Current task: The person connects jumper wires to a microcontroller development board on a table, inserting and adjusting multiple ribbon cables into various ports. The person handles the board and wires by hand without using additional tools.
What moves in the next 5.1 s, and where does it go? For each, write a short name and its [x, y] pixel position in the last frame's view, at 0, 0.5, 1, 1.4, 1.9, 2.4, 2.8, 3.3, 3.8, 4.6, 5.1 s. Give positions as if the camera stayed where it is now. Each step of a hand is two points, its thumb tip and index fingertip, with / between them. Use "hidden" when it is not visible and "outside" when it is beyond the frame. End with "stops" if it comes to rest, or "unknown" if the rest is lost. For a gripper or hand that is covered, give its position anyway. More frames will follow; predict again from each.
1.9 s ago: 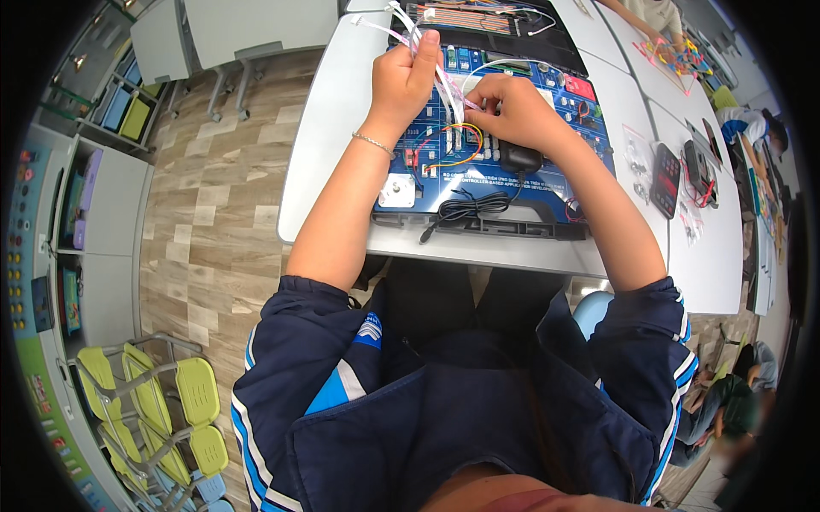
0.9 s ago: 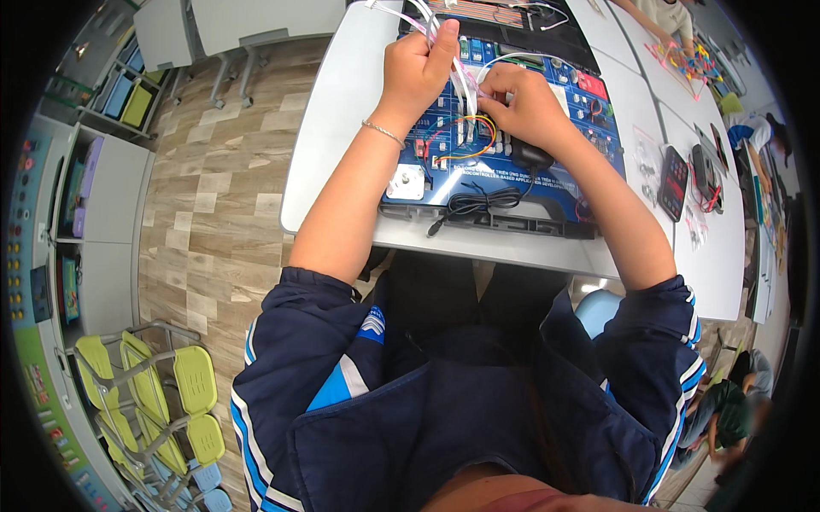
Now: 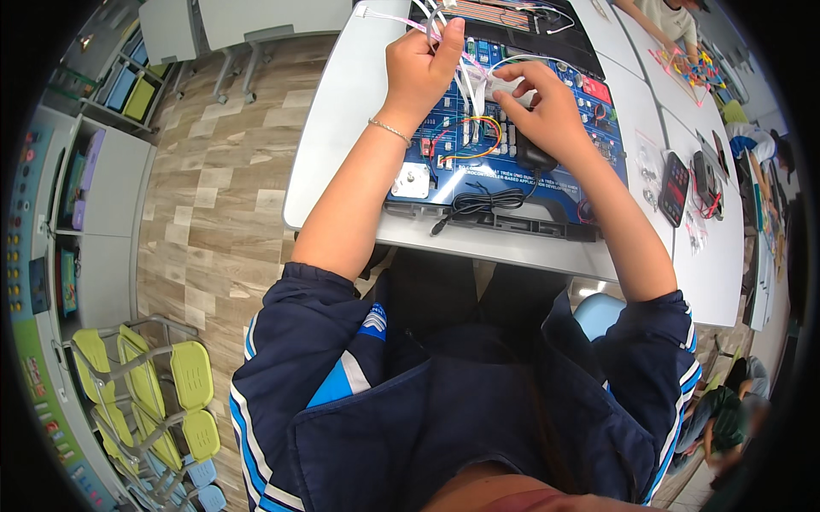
bunch of pink-white ribbon cables: [448, 46] [452, 46] [454, 48] [460, 52] [442, 46] [440, 45] [440, 48] [431, 50] [427, 47] [666, 96] [623, 118]
left hand: [462, 27]/[453, 54] [454, 22]/[459, 51] [456, 22]/[459, 53] [459, 24]/[462, 53] [429, 14]/[444, 44] [419, 13]/[438, 44] [424, 13]/[440, 47] [401, 12]/[426, 44] [374, 5]/[404, 33] [352, 18]/[373, 25] [359, 29]/[364, 33]
right hand: [496, 96]/[499, 85] [482, 137]/[491, 131] [486, 135]/[493, 135] [487, 136]/[493, 135] [481, 121]/[478, 102] [475, 118]/[477, 107] [475, 109]/[476, 108] [476, 99]/[480, 84] [444, 70]/[454, 69] [666, 101]/[647, 83] [633, 141]/[624, 138]

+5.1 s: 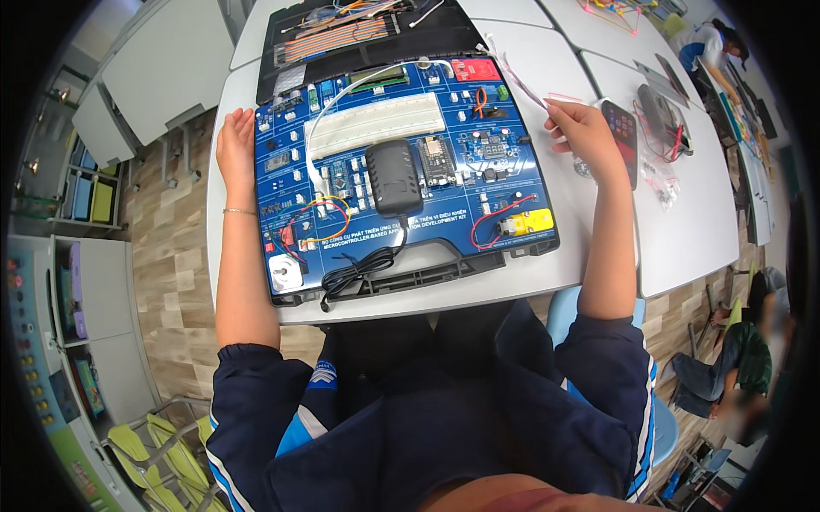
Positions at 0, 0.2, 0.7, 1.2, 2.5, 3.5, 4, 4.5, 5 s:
single pink-white ribbon cable: hidden hidden hidden [548, 91] [574, 85] [549, 105] [545, 112] [545, 116] [547, 131]
right hand: [549, 108]/[541, 107] [547, 125]/[545, 111] [549, 130]/[551, 113] [566, 98]/[563, 99] [552, 102]/[536, 91] [522, 128]/[509, 110] [506, 150]/[501, 132] [514, 164]/[507, 143] [522, 159]/[519, 155]

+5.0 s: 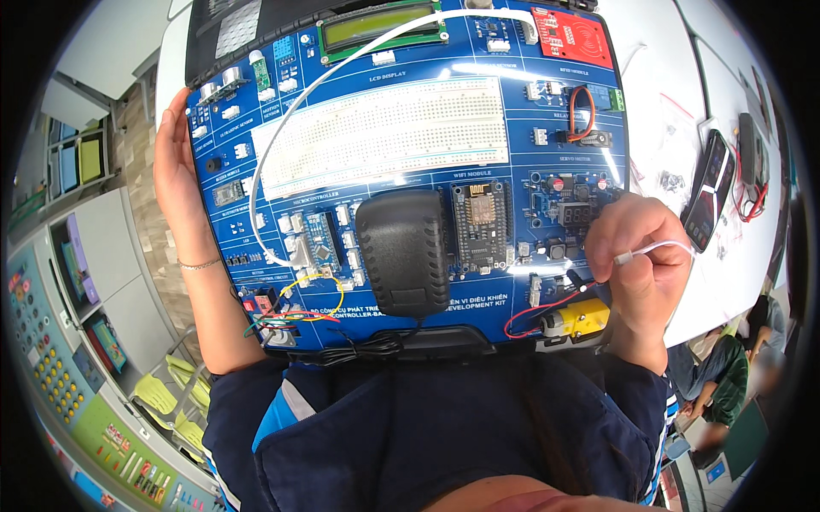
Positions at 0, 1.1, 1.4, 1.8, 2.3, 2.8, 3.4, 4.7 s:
single pink-white ribbon cable: [669, 243] [688, 181] [720, 208] [704, 236] [705, 200] [718, 203] [722, 193] [674, 186]
left hand: [164, 114]/[190, 91] [162, 114]/[189, 91] [165, 114]/[190, 90] [171, 110]/[198, 84] [180, 99]/[204, 75] [169, 106]/[196, 82] [167, 106]/[194, 83] [174, 105]/[198, 82]
right hand: [616, 278]/[612, 242] [608, 252]/[613, 221] [645, 222]/[654, 182] [650, 210]/[657, 171] [659, 168]/[654, 127] [659, 211]/[653, 163] [664, 213]/[650, 163] [629, 204]/[623, 177]

